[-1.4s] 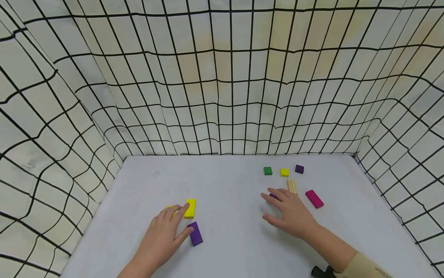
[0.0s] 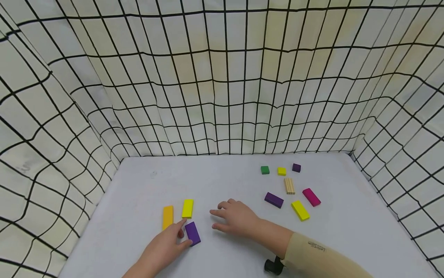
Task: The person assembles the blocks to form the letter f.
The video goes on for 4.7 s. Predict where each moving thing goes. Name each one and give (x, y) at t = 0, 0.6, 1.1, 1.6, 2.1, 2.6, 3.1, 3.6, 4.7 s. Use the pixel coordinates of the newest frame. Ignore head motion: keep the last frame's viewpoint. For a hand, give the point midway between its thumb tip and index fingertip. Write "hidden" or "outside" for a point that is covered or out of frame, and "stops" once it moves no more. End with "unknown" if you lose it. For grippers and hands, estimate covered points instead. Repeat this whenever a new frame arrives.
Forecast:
purple rectangular block: (193, 233) (193, 233) (193, 233) (193, 234) (194, 234) (205, 231) (225, 229) (240, 230) (240, 235)
left hand: (182, 231) (183, 233) (183, 233) (184, 234) (185, 235) (196, 231) (216, 227) (229, 229) (233, 234)
right hand: (203, 219) (190, 227) (188, 228) (188, 229) (189, 229) (199, 225) (219, 223) (233, 226) (234, 229)

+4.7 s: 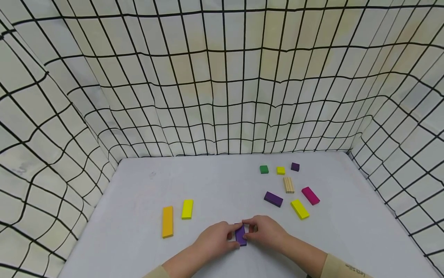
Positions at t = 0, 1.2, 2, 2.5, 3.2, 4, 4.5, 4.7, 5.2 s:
yellow rectangular block: (300, 209) (300, 209) (300, 209) (299, 210) (299, 209) (300, 209) (295, 204) (289, 204) (264, 207)
right hand: (234, 229) (246, 215) (287, 202) (288, 206) (285, 206) (289, 202) (284, 197) (277, 197) (255, 199)

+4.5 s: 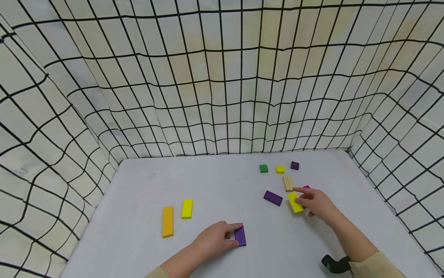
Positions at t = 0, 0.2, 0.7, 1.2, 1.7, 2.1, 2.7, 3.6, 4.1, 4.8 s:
yellow rectangular block: (295, 202) (288, 202) (264, 205) (243, 206) (239, 211) (237, 212) stops
right hand: (283, 195) (277, 195) (254, 198) (234, 199) (231, 204) (229, 206) (229, 208) (228, 208) (230, 215) (230, 221)

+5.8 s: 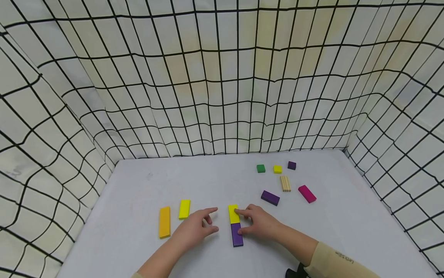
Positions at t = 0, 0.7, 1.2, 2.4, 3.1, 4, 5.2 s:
long orange block: (164, 222) (164, 222) (164, 222) (165, 222) (166, 222) (161, 220) (193, 194)
left hand: (211, 218) (171, 209) (157, 209) (160, 217) (160, 216) (154, 211) (183, 186)

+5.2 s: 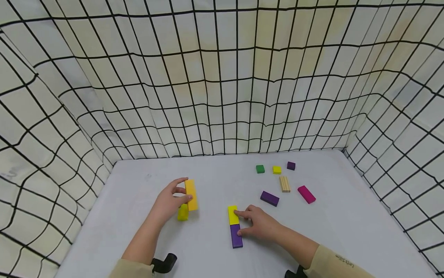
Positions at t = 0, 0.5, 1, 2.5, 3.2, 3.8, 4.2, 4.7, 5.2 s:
long orange block: (191, 195) (217, 192) (223, 189) (231, 194) stops
left hand: (182, 187) (206, 183) (213, 181) (221, 188) (221, 188) (215, 184) (206, 185) (189, 195) (177, 206)

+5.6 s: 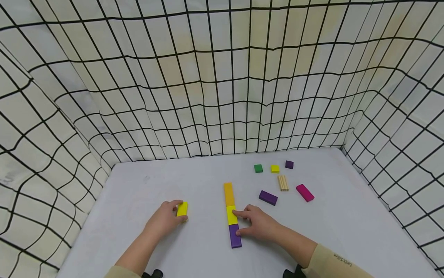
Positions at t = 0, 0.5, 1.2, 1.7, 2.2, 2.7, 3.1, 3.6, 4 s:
yellow rectangular block: (182, 210) (182, 210) (181, 211) (182, 210) (192, 201) (205, 194) (210, 190) (213, 188) (213, 188)
left hand: (177, 210) (177, 210) (174, 212) (174, 210) (186, 201) (197, 194) (202, 189) (206, 188) (206, 188)

